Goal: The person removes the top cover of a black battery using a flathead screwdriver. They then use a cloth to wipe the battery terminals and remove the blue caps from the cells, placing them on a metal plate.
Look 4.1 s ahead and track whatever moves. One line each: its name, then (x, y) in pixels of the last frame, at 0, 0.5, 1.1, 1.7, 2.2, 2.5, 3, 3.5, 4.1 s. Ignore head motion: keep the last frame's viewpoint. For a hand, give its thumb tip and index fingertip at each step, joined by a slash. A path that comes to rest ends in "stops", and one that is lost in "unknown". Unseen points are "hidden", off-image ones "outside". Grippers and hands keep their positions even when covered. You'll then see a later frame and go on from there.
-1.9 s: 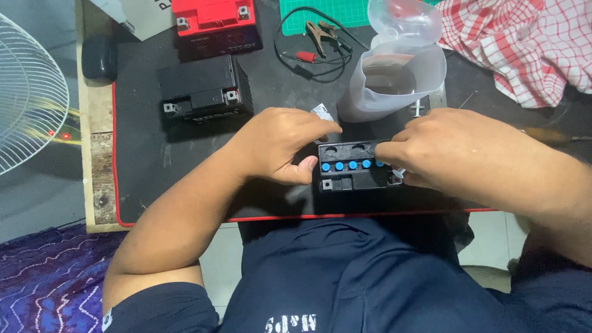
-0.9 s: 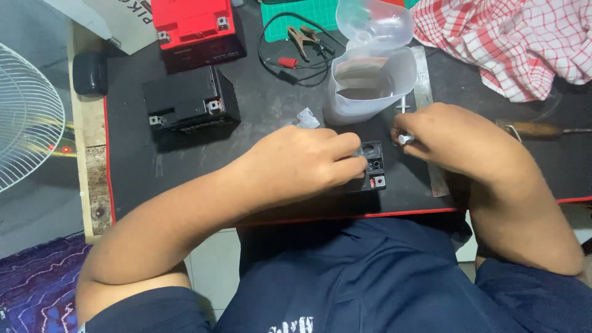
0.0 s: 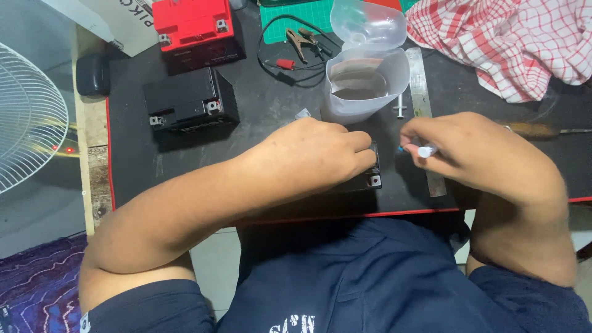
clear syringe with white plunger: (426, 152) (415, 191) (408, 206) (403, 202) (432, 206) (461, 209) (438, 190) (446, 183) (445, 179)
small blue cell cap: (401, 149) (373, 165) (352, 190) (337, 193) (307, 161) (294, 148) (279, 133) stops
left hand: (333, 156)/(345, 161) (335, 154)/(345, 156) (343, 191)/(345, 188) (337, 196)/(347, 186) (285, 143)/(286, 135) (270, 143)/(269, 139) (275, 147)/(275, 136) (274, 146)/(278, 124) (268, 147)/(269, 135)
right hand: (415, 155)/(414, 150) (384, 164)/(386, 164) (365, 185)/(368, 188) (354, 178)/(361, 180) (377, 185)/(392, 183) (401, 183)/(417, 186) (387, 171)/(403, 176) (398, 166)/(410, 168) (399, 166)/(412, 169)

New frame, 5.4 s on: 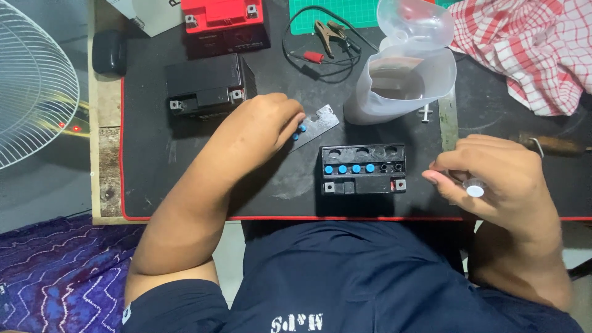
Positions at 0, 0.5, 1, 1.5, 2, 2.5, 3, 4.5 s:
clear syringe with white plunger: (475, 189) (447, 191) (394, 188) (398, 186) (447, 176) (468, 156) (470, 157) (430, 188)
small blue cell cap: (370, 167) (370, 167) (382, 164) (394, 160) (406, 157) (424, 144) (425, 144) (379, 162)
left hand: (297, 118)/(289, 125) (300, 122)/(292, 122) (317, 128)/(317, 128) (342, 153)/(341, 166) (340, 158)/(339, 170) (338, 160)/(342, 167) (290, 139)/(274, 147) (350, 158)/(370, 159)
right hand: (425, 172)/(437, 175) (411, 174)/(404, 166) (402, 166)/(377, 167) (397, 162)/(376, 162) (414, 160)/(416, 155) (428, 144)/(432, 141) (431, 146)/(433, 142) (388, 164)/(389, 163)

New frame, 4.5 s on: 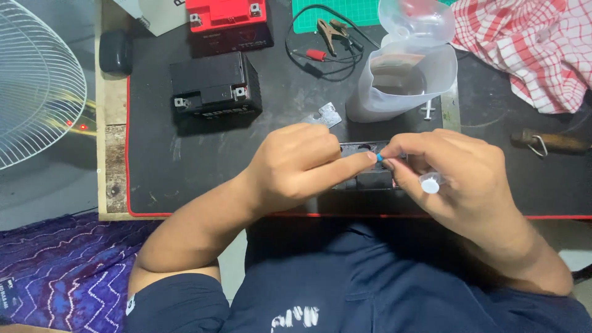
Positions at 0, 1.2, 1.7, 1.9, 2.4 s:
clear syringe with white plunger: (430, 184) (475, 166) (476, 165) (471, 165) (469, 163)
small blue cell cap: (379, 157) (291, 129) stops
left hand: (351, 154)/(371, 154) (286, 130)/(290, 130) (277, 131)/(275, 138) (281, 131)/(281, 131) (282, 131)/(271, 140)
right hand: (389, 160)/(390, 159) (429, 148)/(435, 136) (432, 145)/(436, 137) (426, 143)/(433, 138) (424, 143)/(432, 139)

